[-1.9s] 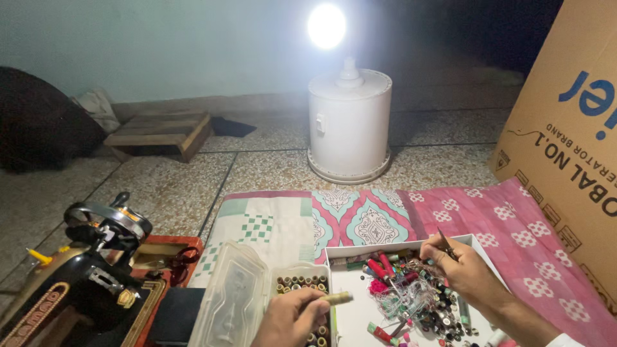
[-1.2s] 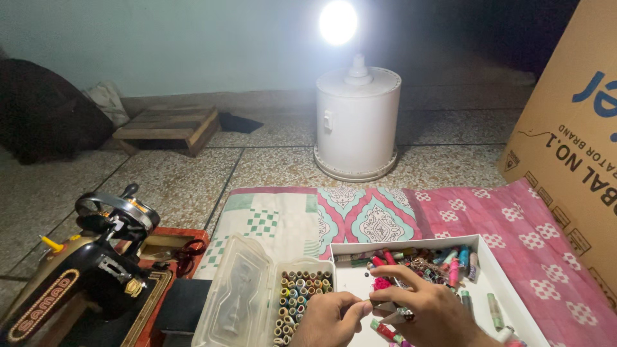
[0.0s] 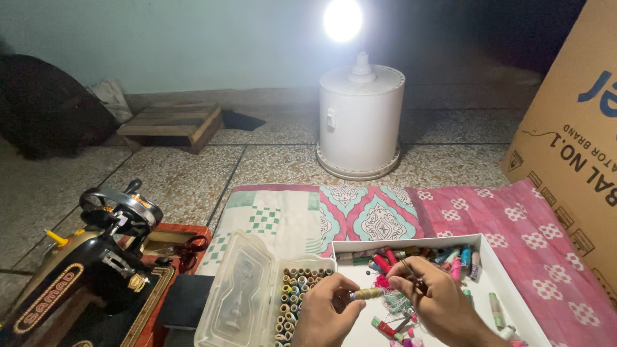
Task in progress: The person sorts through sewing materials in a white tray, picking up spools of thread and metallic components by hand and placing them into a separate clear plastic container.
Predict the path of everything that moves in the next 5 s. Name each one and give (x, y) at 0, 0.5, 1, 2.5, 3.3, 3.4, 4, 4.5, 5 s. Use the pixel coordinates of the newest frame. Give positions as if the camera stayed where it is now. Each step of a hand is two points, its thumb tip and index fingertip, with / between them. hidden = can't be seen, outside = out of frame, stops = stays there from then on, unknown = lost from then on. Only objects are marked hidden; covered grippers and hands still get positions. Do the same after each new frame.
metal thread snips: (411, 274) (405, 280) (400, 284) (448, 265) (443, 265) (436, 267) (425, 271) (411, 281) (412, 279)
olive-yellow thread spool: (367, 293) (344, 289) (322, 320) hidden hidden hidden hidden hidden hidden
blue-grey thread spool with green ends: (468, 298) (468, 298) (468, 298) hidden (435, 290) (422, 300) (379, 294) (363, 288) (372, 292)
left hand: (362, 304)/(354, 294) (336, 298)/(334, 282) (316, 324)/(311, 315) (348, 285)/(339, 290) (354, 291)/(346, 289) (358, 295)/(351, 292) (376, 306)/(373, 293) (361, 299)/(359, 285) (367, 302)/(366, 289)
right hand: (392, 280)/(394, 277) (385, 287)/(390, 270) (393, 289)/(387, 267) (450, 274)/(462, 272) (437, 289)/(439, 281) (428, 295)/(422, 287) (400, 295)/(396, 269) (394, 302)/(394, 306) (391, 298)/(387, 292)

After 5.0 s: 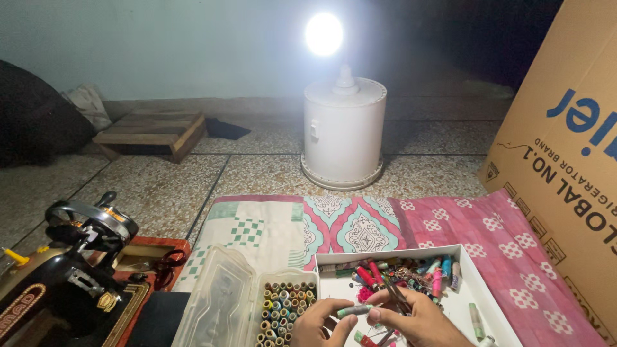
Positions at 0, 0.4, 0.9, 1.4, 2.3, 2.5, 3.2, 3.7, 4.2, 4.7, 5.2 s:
metal thread snips: (395, 294) (397, 295) (395, 301) (393, 299) (395, 294) (395, 294) (411, 288) (387, 318) (404, 312) (451, 294) (443, 281)
blue-grey thread spool with green ends: (355, 310) (362, 320) (349, 316) (299, 327) hidden hidden hidden hidden hidden hidden hidden
left hand: (351, 319)/(349, 304) (358, 330)/(357, 313) (353, 325)/(352, 306) (303, 319)/(302, 301) outside/(301, 342) outside/(298, 342) outside outside (322, 316)/(315, 313) (326, 317)/(317, 315) (316, 313)/(307, 312)
right hand: (374, 314)/(370, 307) (378, 321)/(378, 307) (372, 322)/(370, 309) (374, 314)/(372, 308) (372, 306)/(375, 305) (373, 305)/(375, 304) (388, 288)/(383, 290) (370, 324)/(368, 328) (411, 314)/(404, 315) (454, 313)/(468, 306) (441, 296)/(449, 289)

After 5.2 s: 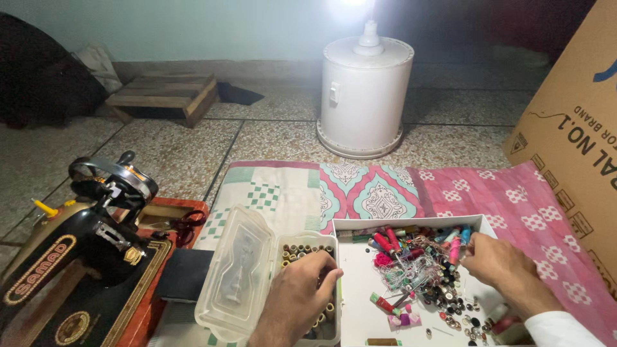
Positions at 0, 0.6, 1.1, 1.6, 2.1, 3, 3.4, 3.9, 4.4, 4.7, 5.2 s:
metal thread snips: (463, 251) (408, 268) (409, 268) (411, 265) (402, 275) (401, 279) (408, 274) (408, 271) (404, 277) (397, 275) (397, 276)
grey-green thread spool: hidden (386, 284) (380, 279) (367, 274) (381, 282) (379, 287) (381, 280) (367, 274) (325, 295) (321, 307) hidden
left hand: (338, 273)/(329, 272) (378, 301)/(375, 284) (376, 297)/(375, 281) (364, 282)/(368, 272) (371, 291)/(373, 283) (367, 279)/(365, 281) (377, 291)/(374, 280) (366, 285)/(365, 271) (329, 301)/(324, 290) (323, 311)/(317, 300) (324, 315)/(324, 300)
right hand: (460, 265)/(468, 258) (385, 291)/(385, 288) (387, 286)/(383, 284) (392, 269)/(393, 276) (380, 290)/(380, 289) (380, 288)/(378, 287) (384, 277)/(379, 278) (381, 275)/(379, 266) (382, 278)/(379, 274) stops

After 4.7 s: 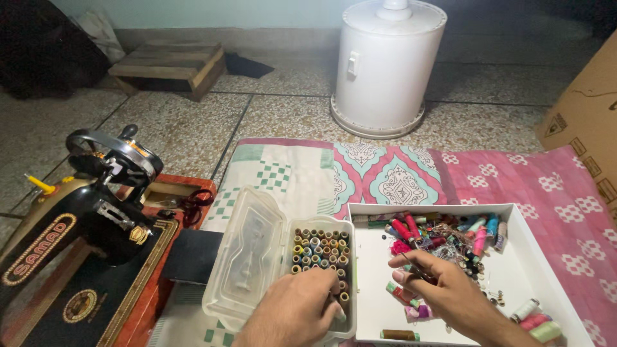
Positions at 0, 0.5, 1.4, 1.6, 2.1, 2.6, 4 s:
metal thread snips: (417, 270) (417, 272) (418, 270) (413, 270) (400, 307) (401, 317) (411, 271)
brown thread spool: (399, 334) (399, 334) (399, 334) (399, 334) (399, 334) (398, 335) (360, 274)
left hand: (335, 307)/(329, 295) (336, 309)/(336, 293) (339, 309)/(336, 289) (335, 309)/(329, 290) (339, 308)/(330, 297) (341, 277)/(328, 278) (359, 285)/(352, 267)
right hand: (396, 275)/(392, 269) (396, 274)/(392, 268) (398, 272)/(395, 266) (397, 278)/(393, 269) (405, 326)/(407, 315) (407, 340)/(411, 332) (395, 285)/(395, 288)

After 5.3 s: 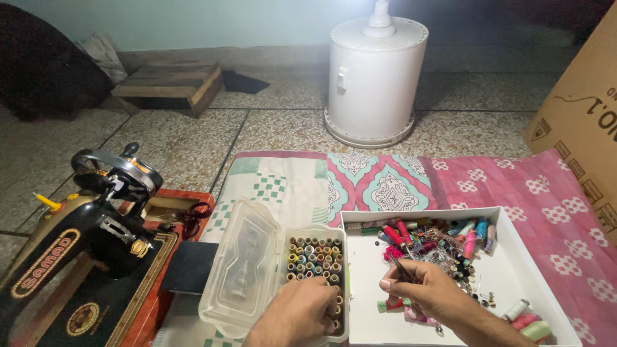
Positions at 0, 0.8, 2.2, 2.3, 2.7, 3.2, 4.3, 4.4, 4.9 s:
metal thread snips: (402, 270) (393, 278) (483, 284) (482, 287) (479, 284) (477, 289) (394, 274) (395, 277) (398, 273)
white thread spool: (516, 310) (516, 310) hidden hidden (492, 329) (487, 326) (363, 276) (363, 275) (355, 271)
left hand: (330, 328)/(327, 316) (331, 322)/(332, 317) (340, 290)/(330, 283) (340, 291)/(331, 283) (342, 295)/(330, 289) (343, 298)/(332, 292) (362, 284)/(360, 265) (362, 283)/(359, 267) (362, 285)/(356, 271)
right hand: (384, 282)/(388, 288) (378, 294)/(382, 298) (497, 318)/(507, 310) (493, 324)/(508, 316) (496, 312)/(504, 298) (496, 326)/(498, 306) (388, 290)/(377, 275) (388, 297)/(381, 275) (388, 286)/(390, 275)

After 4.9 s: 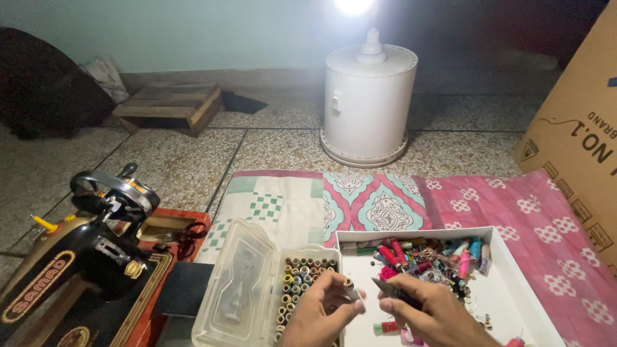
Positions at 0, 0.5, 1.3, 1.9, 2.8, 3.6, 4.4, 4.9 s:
metal thread snips: (393, 292) (393, 291) (391, 298) (480, 300) hidden (405, 308) (417, 290) (416, 298)
thick pale green thread spool: hidden outside outside outside outside (388, 314) (382, 302) (386, 316)
left hand: (358, 305)/(352, 290) (320, 335)/(317, 320) outside/(315, 340) (346, 329)/(337, 318) (350, 324)/(338, 321) (373, 335)/(366, 311) (368, 313)/(357, 294) (378, 329)/(367, 309)
right hand: (383, 305)/(386, 294) (382, 307)/(387, 293) (381, 315)/(380, 293) (479, 313)/(485, 315) (516, 346)/(509, 335) (390, 339)/(376, 312) (394, 303)/(381, 304) (387, 316)/(387, 316)

